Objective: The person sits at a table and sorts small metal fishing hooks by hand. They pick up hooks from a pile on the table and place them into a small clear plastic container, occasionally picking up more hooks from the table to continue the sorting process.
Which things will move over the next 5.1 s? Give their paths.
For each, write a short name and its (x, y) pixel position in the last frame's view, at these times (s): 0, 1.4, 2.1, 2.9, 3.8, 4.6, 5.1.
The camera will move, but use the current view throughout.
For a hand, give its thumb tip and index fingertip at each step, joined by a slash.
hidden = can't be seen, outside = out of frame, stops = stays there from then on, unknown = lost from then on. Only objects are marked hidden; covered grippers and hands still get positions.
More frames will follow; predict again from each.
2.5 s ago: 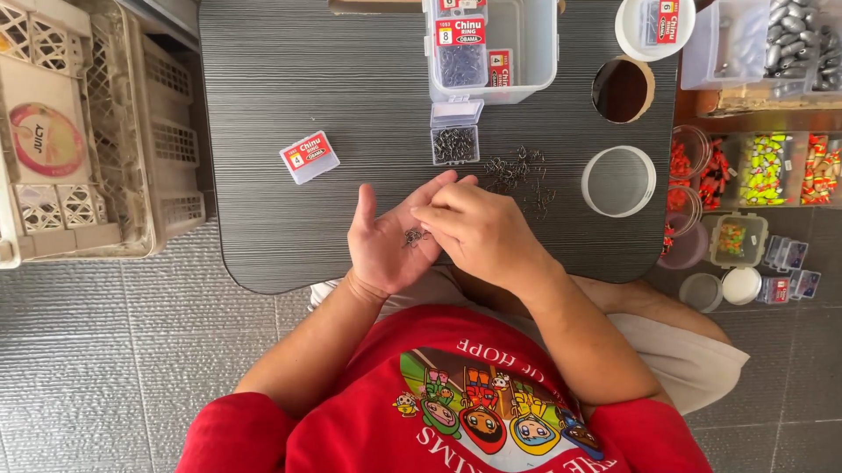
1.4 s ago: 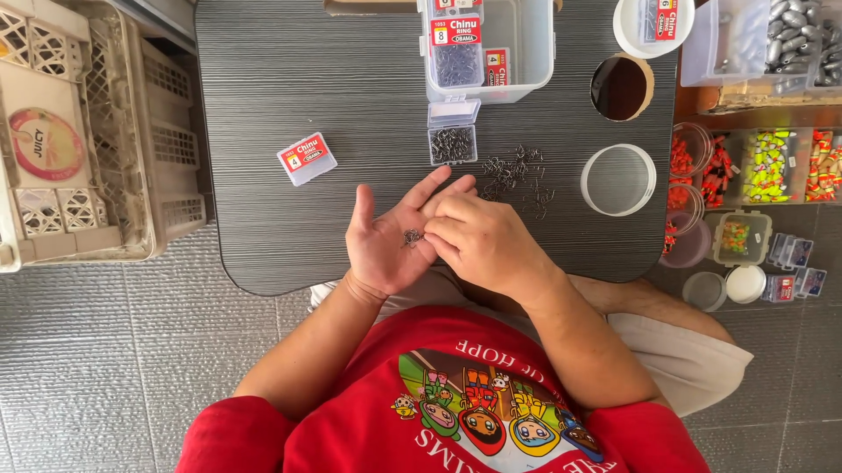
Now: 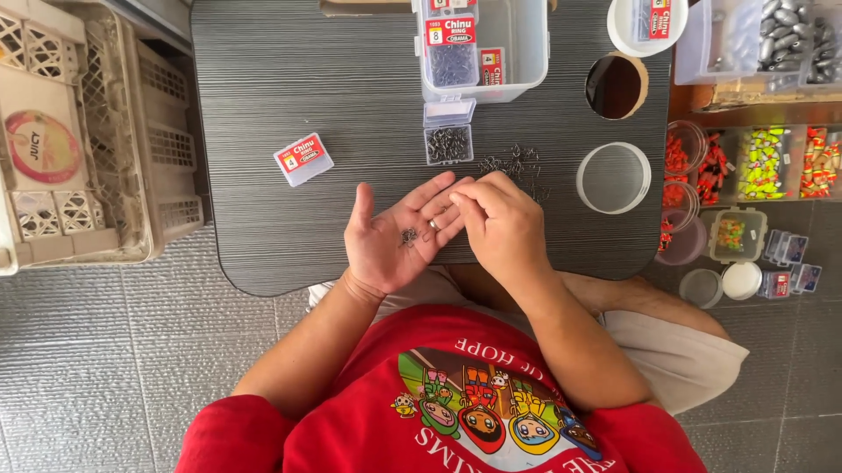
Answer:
right hand: (458, 193)/(456, 196) (436, 206)/(433, 213) (477, 183)/(485, 166) (448, 202)/(440, 200) (484, 153)/(479, 149) (502, 123)/(495, 124) (482, 138)/(483, 138)

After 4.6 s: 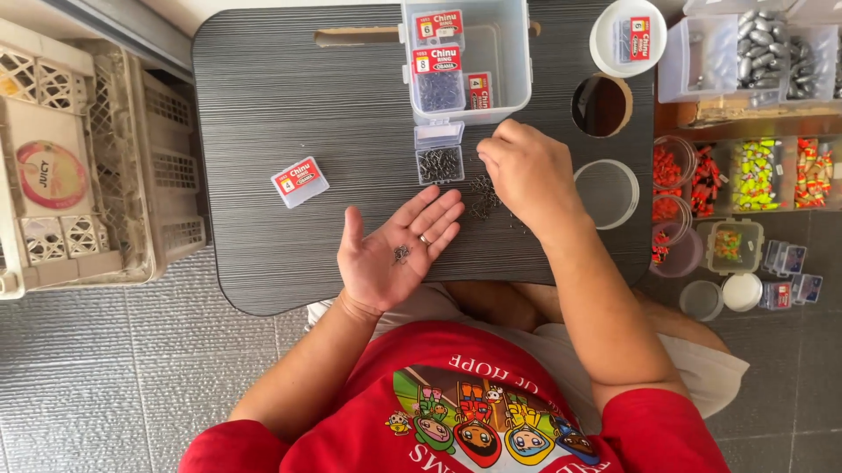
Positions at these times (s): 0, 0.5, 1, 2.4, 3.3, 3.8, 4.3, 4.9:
right hand: (485, 145)/(479, 146) (466, 161)/(467, 161) (401, 255)/(399, 245) (453, 166)/(448, 150) (428, 240)/(423, 245) (505, 177)/(495, 173) (442, 192)/(432, 182) (416, 255)/(412, 256)

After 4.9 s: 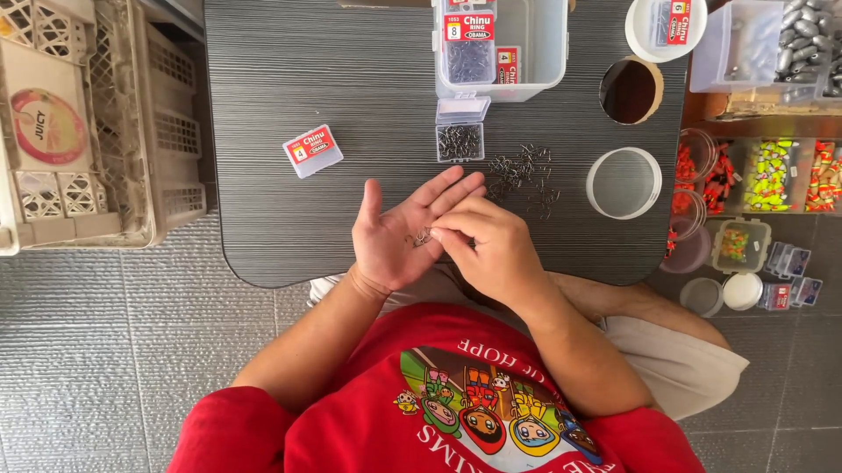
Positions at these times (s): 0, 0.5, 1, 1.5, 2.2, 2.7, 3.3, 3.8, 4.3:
left hand: (357, 185)/(458, 167) (356, 181)/(460, 167) (361, 183)/(459, 168) (358, 182)/(458, 165) (360, 183)/(460, 170) (357, 182)/(457, 166) (355, 179)/(460, 163) (386, 178)/(478, 180) (459, 170)/(479, 132)
right hand: (438, 229)/(433, 230) (486, 182)/(476, 185) (446, 225)/(438, 223) (440, 226)/(436, 217) (454, 232)/(449, 231) (459, 229)/(458, 228) (465, 230)/(463, 230) (515, 161)/(505, 149) (575, 211)/(571, 199)

